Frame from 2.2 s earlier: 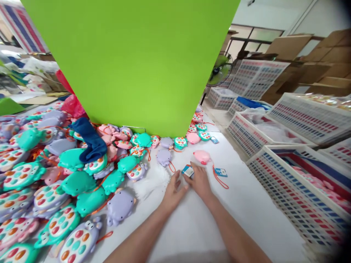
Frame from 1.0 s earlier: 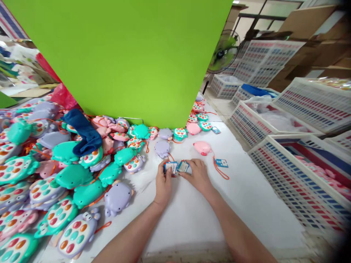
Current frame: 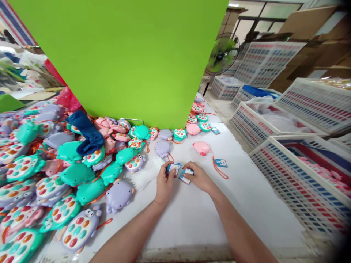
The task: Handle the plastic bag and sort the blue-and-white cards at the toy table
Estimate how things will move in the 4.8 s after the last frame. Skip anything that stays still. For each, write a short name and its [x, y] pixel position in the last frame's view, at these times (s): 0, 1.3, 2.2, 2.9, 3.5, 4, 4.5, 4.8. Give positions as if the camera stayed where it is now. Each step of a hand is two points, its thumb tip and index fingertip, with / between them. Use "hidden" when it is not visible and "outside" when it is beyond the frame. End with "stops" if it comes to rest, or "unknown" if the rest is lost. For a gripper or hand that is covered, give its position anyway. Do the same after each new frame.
stack of blue-and-white cards: [180, 172] [178, 169] [177, 170] [175, 169] [175, 168] [176, 167] [175, 167] [173, 167]
left hand: [174, 169]/[172, 163] [176, 172]/[178, 168] [175, 170]/[176, 168] [172, 167]/[174, 167] [173, 167]/[172, 165] [173, 167]/[175, 166] [174, 168]/[174, 165] [173, 168]/[170, 164]
right hand: [185, 174]/[183, 169] [182, 168]/[181, 166] [181, 168]/[179, 170] [179, 171]/[177, 166] [181, 170]/[178, 162] [181, 169]/[180, 161] [181, 169]/[179, 163] [180, 171]/[178, 166]

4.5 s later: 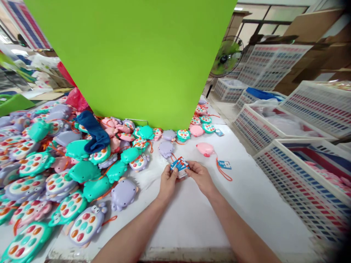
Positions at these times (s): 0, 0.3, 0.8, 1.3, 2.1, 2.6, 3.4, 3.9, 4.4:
stack of blue-and-white cards: [179, 167] [177, 167] [178, 166] [177, 165] [179, 166] [180, 166] [190, 175] [190, 175] [190, 179]
left hand: [178, 168]/[178, 165] [177, 168]/[174, 164] [179, 168]/[177, 164] [177, 168]/[174, 163] [180, 170]/[177, 164] [180, 170]/[180, 166] [191, 183]/[189, 172] [194, 188]/[187, 173] [192, 188]/[189, 170]
right hand: [185, 169]/[183, 163] [184, 171]/[182, 166] [186, 170]/[184, 164] [184, 170]/[182, 165] [184, 170]/[186, 168] [183, 172]/[183, 167] [188, 167]/[185, 159] [185, 176]/[181, 165] [187, 188]/[180, 178]

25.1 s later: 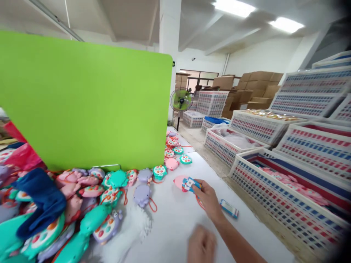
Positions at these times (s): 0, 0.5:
small bunch of blue-and-white cards: [191, 184] [168, 207]
left hand: [195, 213]/[196, 209] [165, 210]/[168, 203]
right hand: [192, 185]/[192, 181] [172, 226]/[164, 219]

